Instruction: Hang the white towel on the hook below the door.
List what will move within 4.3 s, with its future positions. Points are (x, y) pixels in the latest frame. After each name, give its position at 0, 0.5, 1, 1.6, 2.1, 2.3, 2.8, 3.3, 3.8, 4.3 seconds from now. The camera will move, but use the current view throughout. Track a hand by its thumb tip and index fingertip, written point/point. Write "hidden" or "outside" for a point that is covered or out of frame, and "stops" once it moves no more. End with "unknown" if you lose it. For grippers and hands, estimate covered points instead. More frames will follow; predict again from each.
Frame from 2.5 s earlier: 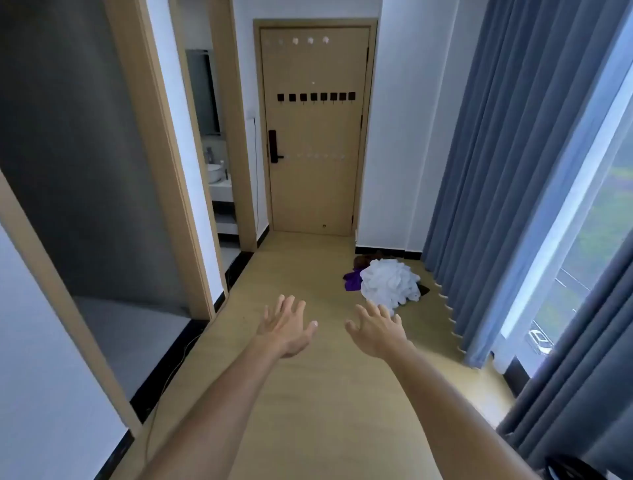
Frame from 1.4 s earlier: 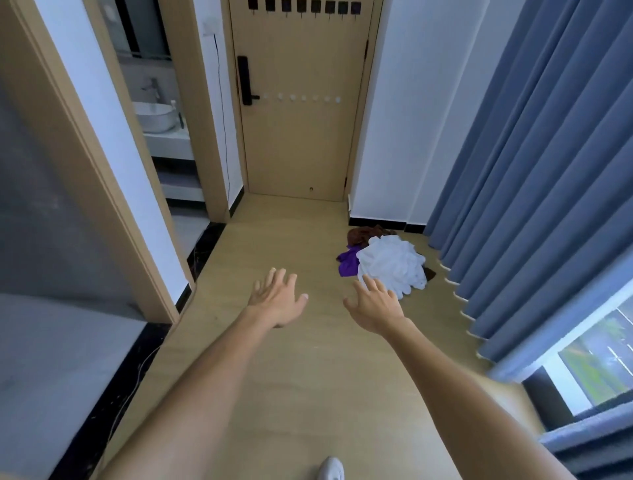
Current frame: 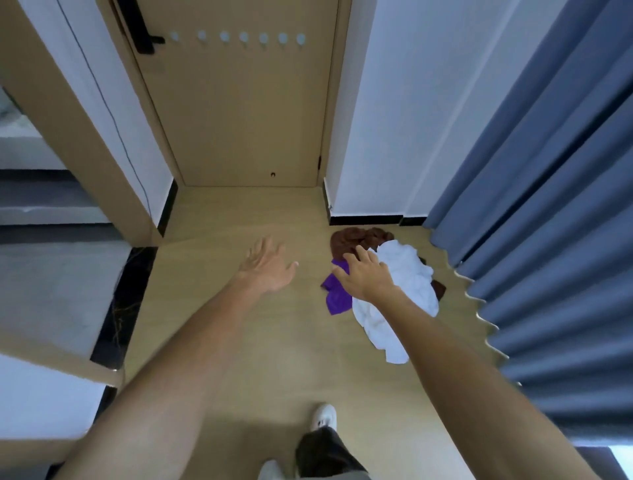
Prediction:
white towel: hidden hidden hidden hidden (389, 272) (388, 275) (411, 203) (419, 108) (369, 69) (250, 50)
left hand: (295, 260)/(279, 242) (347, 185)/(339, 175) (378, 164)/(376, 161) (383, 211)/(386, 209) (367, 257)/(369, 257) (365, 259)/(366, 258) (403, 202)/(421, 198) (447, 79)/(448, 82) (369, 19)/(368, 22) (243, 5)/(245, 4)
right hand: (335, 266)/(347, 256) (374, 203)/(382, 203) (400, 189)/(410, 194) (394, 235)/(402, 241) (384, 278)/(386, 283) (384, 280)/(383, 285) (411, 206)/(411, 203) (440, 108)/(441, 105) (371, 12)/(370, 17) outside/(252, 2)

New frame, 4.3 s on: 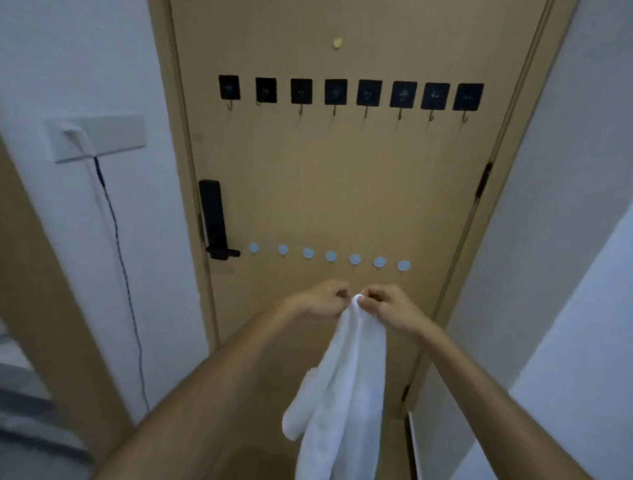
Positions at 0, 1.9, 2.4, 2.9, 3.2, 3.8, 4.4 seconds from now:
white towel: (341, 396) (255, 323) (265, 337) (258, 344) (254, 352) (255, 331) (255, 331)
left hand: (342, 302)/(347, 305) (252, 255)/(254, 253) (256, 262)/(254, 261) (262, 261)/(253, 269) (244, 266)/(255, 262) (277, 279)/(278, 271) (418, 415)/(430, 395)
right hand: (359, 297)/(360, 308) (259, 255)/(259, 255) (261, 261)/(259, 259) (253, 257)/(252, 260) (256, 263)/(253, 269) (281, 269)/(289, 268) (424, 444)/(451, 452)

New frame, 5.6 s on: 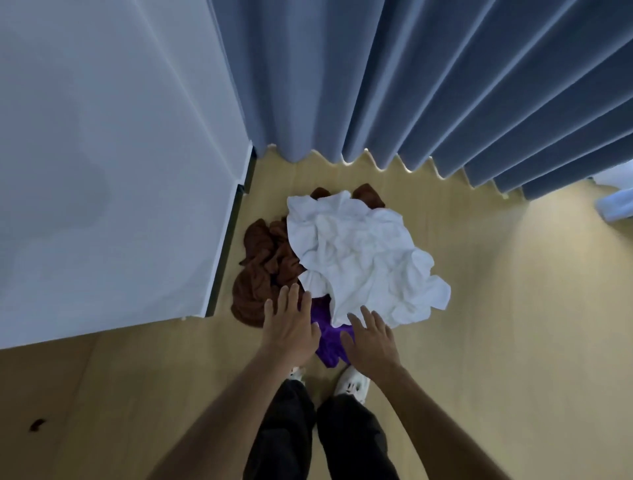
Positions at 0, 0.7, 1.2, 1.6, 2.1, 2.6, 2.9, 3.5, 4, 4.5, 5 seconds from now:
white towel: hidden (332, 281) (340, 310) (396, 431) hidden hidden hidden hidden hidden hidden hidden
left hand: (317, 318)/(307, 284) (303, 324)/(299, 303) (334, 290)/(342, 257) (444, 215)/(448, 226) unknown
right hand: (343, 330)/(350, 308) (331, 299)/(331, 295) (344, 287)/(342, 289) (408, 250)/(431, 232) unknown

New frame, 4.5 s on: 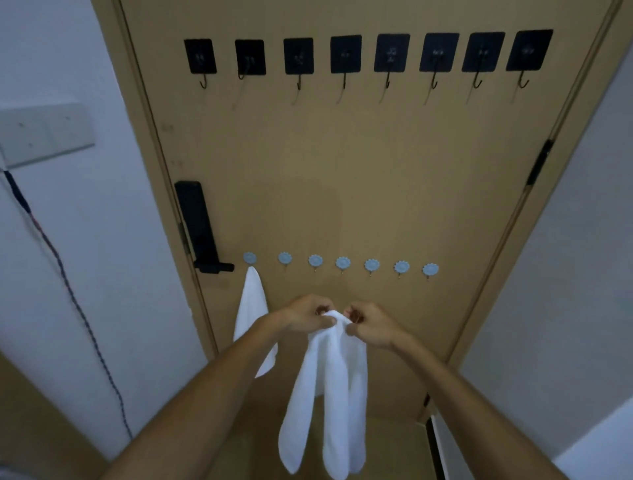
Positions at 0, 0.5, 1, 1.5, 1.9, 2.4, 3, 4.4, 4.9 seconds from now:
white towel: (329, 391) (325, 371) (296, 337) (291, 331) (290, 347) (285, 344) (283, 320) stops
left hand: (333, 319)/(332, 323) (317, 301)/(318, 306) (286, 275)/(288, 274) (279, 274)/(283, 267) (290, 281)/(289, 275) (277, 287)/(278, 283) (362, 303)/(364, 286) outside outside
right hand: (349, 327)/(346, 325) (338, 308)/(347, 310) (315, 280)/(313, 279) (291, 274)/(291, 269) (292, 278)/(290, 278) (287, 280)/(287, 287) (370, 307)/(384, 301) outside outside

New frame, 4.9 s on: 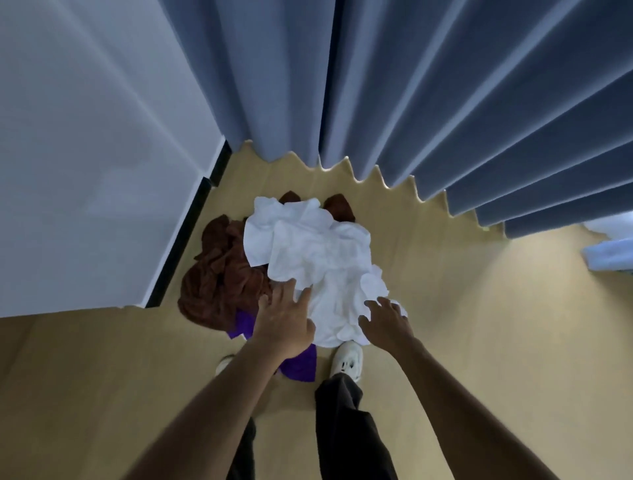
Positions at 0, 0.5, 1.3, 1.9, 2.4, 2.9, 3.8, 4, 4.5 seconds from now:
white towel: hidden (344, 302) (290, 302) outside hidden hidden hidden outside outside
left hand: (308, 315)/(309, 281) (306, 339)/(299, 318) (239, 263)/(249, 261) unknown
right hand: (362, 315)/(366, 300) (348, 291)/(350, 283) (292, 268)/(291, 276) unknown

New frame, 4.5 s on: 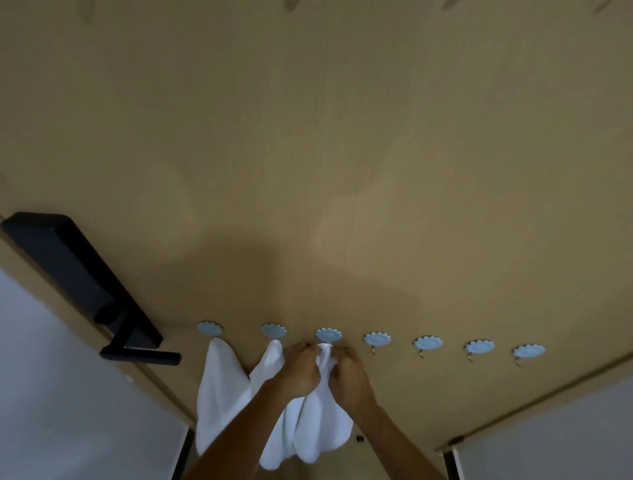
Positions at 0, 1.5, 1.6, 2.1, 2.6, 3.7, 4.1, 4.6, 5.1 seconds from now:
left hand: (315, 358)/(321, 345) (348, 371)/(348, 351) (373, 385)/(375, 369) outside unknown
right hand: (333, 361)/(328, 349) (352, 380)/(354, 369) (383, 392)/(391, 372) outside unknown

